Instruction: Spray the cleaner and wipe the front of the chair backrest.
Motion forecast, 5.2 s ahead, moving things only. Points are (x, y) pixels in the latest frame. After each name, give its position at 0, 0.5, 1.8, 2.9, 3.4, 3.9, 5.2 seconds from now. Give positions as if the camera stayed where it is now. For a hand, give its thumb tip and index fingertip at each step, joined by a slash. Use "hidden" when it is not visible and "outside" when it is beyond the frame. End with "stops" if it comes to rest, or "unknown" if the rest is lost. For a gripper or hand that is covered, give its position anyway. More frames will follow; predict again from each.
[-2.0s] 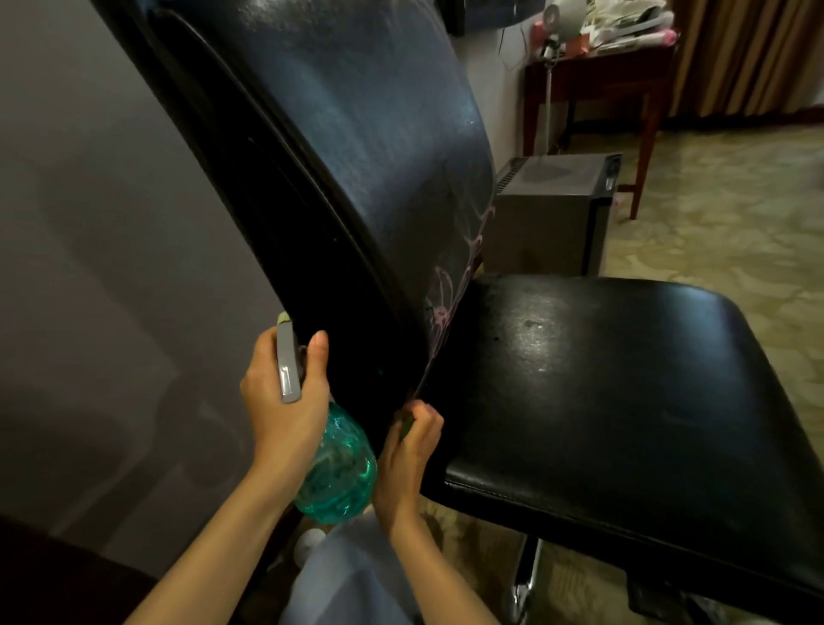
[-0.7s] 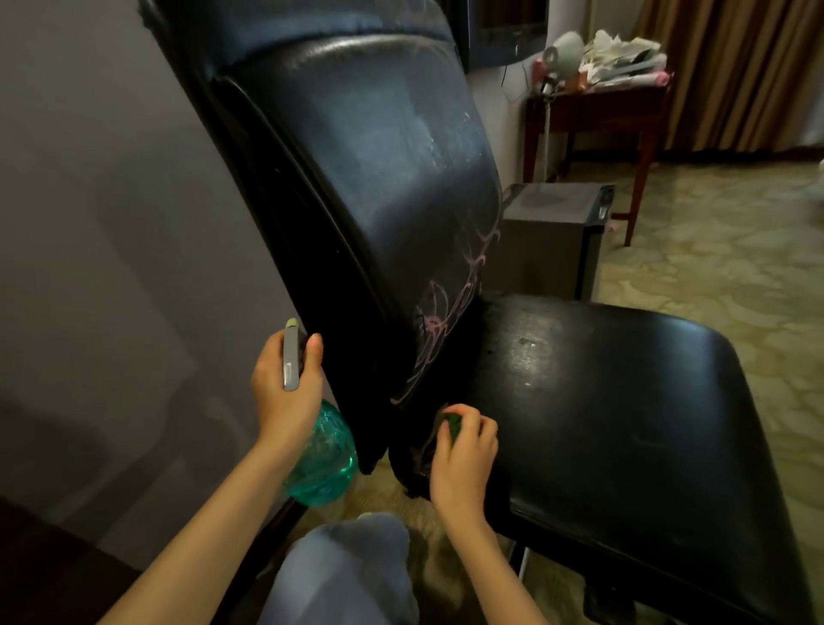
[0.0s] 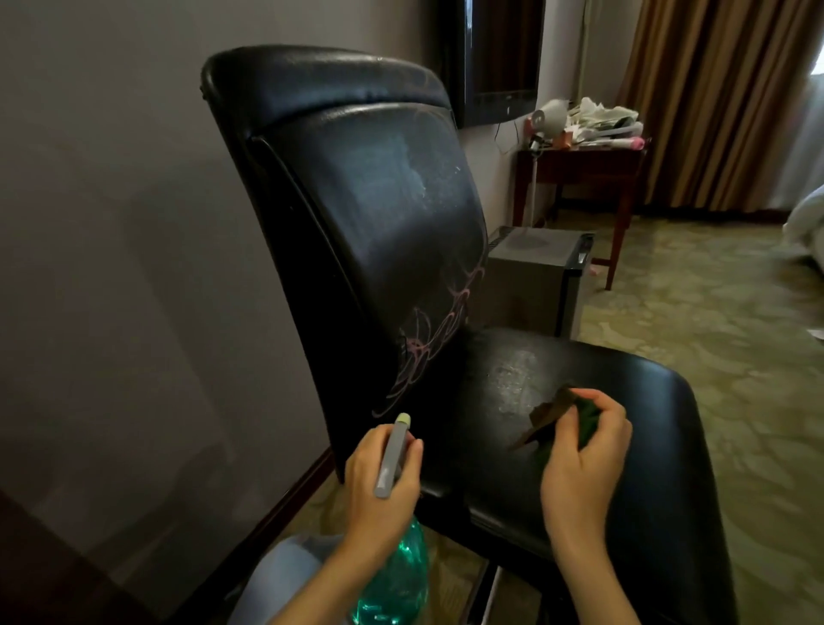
green spray bottle with grey trigger: (391, 548) (330, 475) (327, 401) (336, 386) stops
small dark green-brown cloth: (564, 419) (450, 363) (426, 297) (392, 327) (460, 296) (396, 337) (408, 342)
left hand: (421, 438)/(420, 447) (346, 397)/(343, 394) (328, 342)/(323, 342) (331, 331)/(326, 330) stops
right hand: (563, 404)/(571, 384) (447, 354)/(441, 340) (424, 294)/(422, 284) (389, 336)/(388, 319) (458, 297)/(461, 288) (394, 341)/(393, 328) (398, 349)/(394, 332)

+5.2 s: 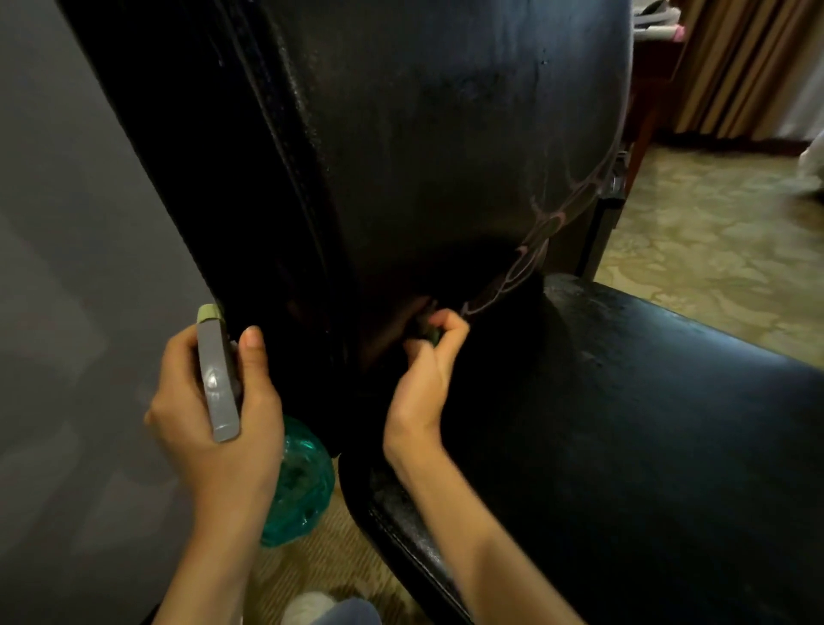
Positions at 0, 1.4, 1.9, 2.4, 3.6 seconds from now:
small dark green-brown cloth: (425, 330) (474, 305) (410, 386) (411, 363) (377, 377)
right hand: (402, 343)/(396, 311) (480, 302)/(475, 284) (404, 403)/(408, 367) (400, 382)/(415, 341) (340, 454)/(362, 381)

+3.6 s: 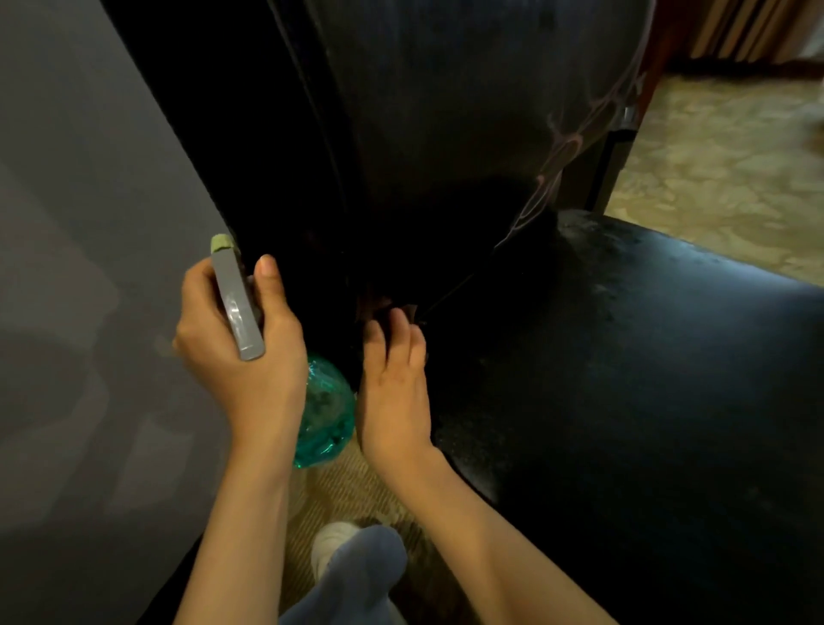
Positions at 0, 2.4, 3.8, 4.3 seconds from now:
green spray bottle with grey trigger: (312, 393) (313, 390) outside outside
small dark green-brown cloth: (390, 317) (677, 293) (627, 486) (576, 578)
black leather swivel chair: (476, 283) (493, 268) (573, 280) (573, 280)
left hand: (262, 253)/(252, 260) (279, 270)/(279, 275) outside/(416, 611) outside/(409, 604)
right hand: (358, 393)/(376, 321) (680, 291)/(687, 278) (602, 511)/(610, 483) (560, 594)/(562, 553)

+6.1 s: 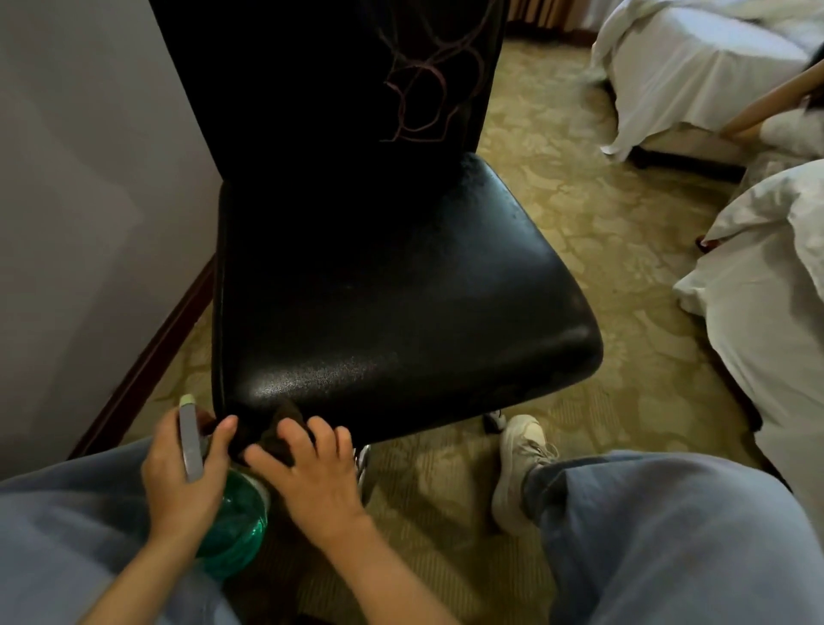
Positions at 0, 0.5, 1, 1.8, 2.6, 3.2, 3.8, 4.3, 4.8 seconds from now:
green spray bottle with grey trigger: (225, 505) (212, 492) (163, 411) (185, 323) (172, 319) (189, 337) (186, 313) (191, 305) (191, 299)
small dark green-brown cloth: (283, 436) (590, 388) (243, 281) (309, 210) (459, 192) (449, 251) (298, 224) (345, 180) (427, 162)
left hand: (235, 418)/(215, 412) (224, 406)/(203, 396) (191, 322)/(175, 324) (210, 250)/(203, 237) (225, 258)/(218, 242) (224, 267)/(213, 251) (222, 255)/(214, 239) (229, 259)/(216, 239) (227, 261)/(216, 233)
right hand: (267, 472)/(254, 445) (581, 379)/(593, 375) (235, 296)/(240, 273) (309, 209)/(315, 196) (446, 188)/(458, 187) (442, 240)/(455, 236) (294, 227)/(306, 224) (337, 173)/(351, 172) (418, 160)/(432, 156)

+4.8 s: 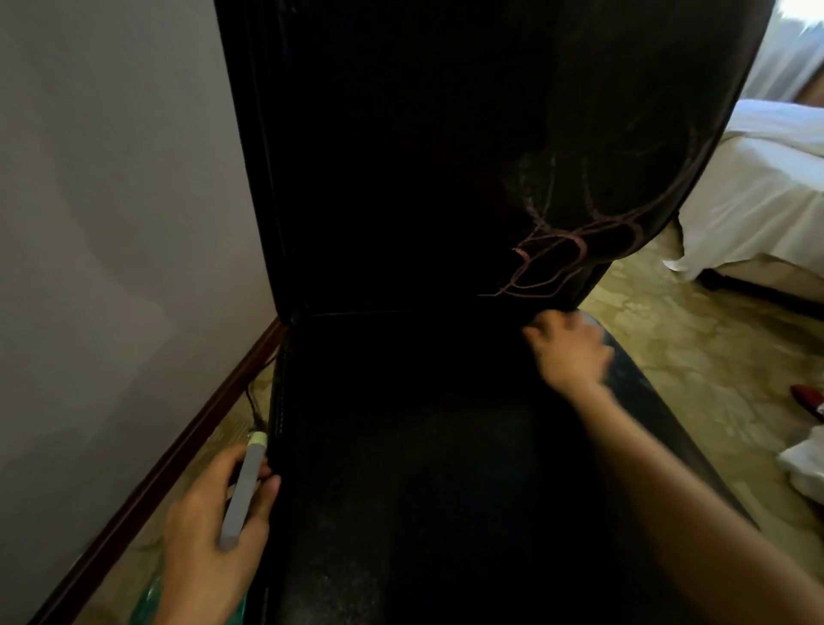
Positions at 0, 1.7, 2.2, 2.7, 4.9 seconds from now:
green spray bottle with grey trigger: (212, 573) hidden hidden (327, 605) (337, 442)
small dark green-brown cloth: (541, 330) (694, 419) (761, 565) (609, 413) (493, 296)
black leather swivel chair: (444, 316) (510, 325) (585, 370) (602, 373) (602, 373)
right hand: (531, 329)/(545, 320) (690, 417)/(707, 428) (750, 562)/(773, 559) (601, 406)/(626, 396) (507, 304)/(497, 277)

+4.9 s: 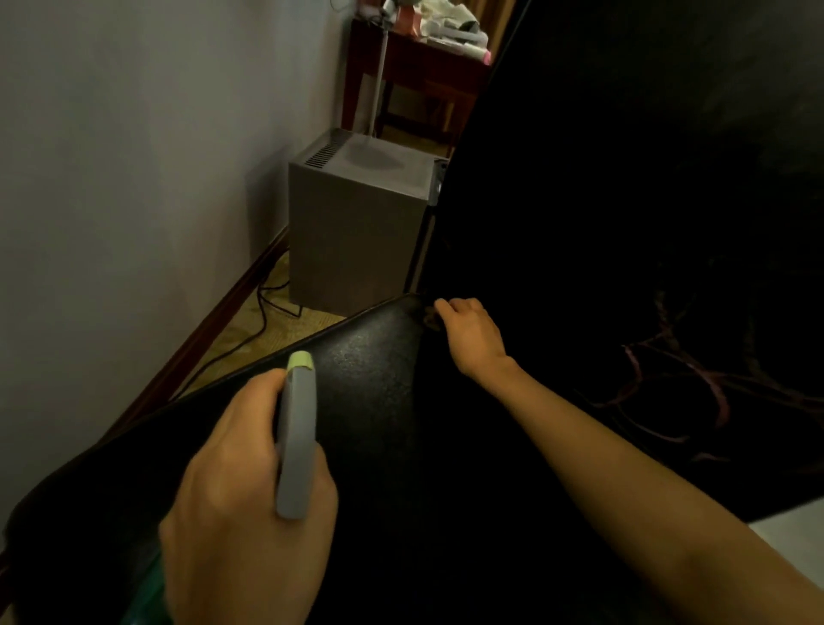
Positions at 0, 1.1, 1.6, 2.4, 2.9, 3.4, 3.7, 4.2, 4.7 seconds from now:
green spray bottle with grey trigger: (257, 515) outside outside (531, 605) outside outside outside outside outside
small dark green-brown cloth: (436, 318) (758, 569) (486, 339) (558, 413) (719, 548) outside outside outside outside
left hand: (257, 407)/(274, 415) (502, 540)/(549, 514) (569, 497)/(606, 464) (547, 467)/(589, 457) (557, 486)/(593, 455) outside (769, 531)/outside (758, 520)/outside (747, 509)/(810, 529)
right hand: (451, 327)/(440, 299) (771, 589)/(762, 555) (514, 365)/(496, 324) (578, 430)/(567, 395) (745, 568)/(718, 521) outside outside outside outside

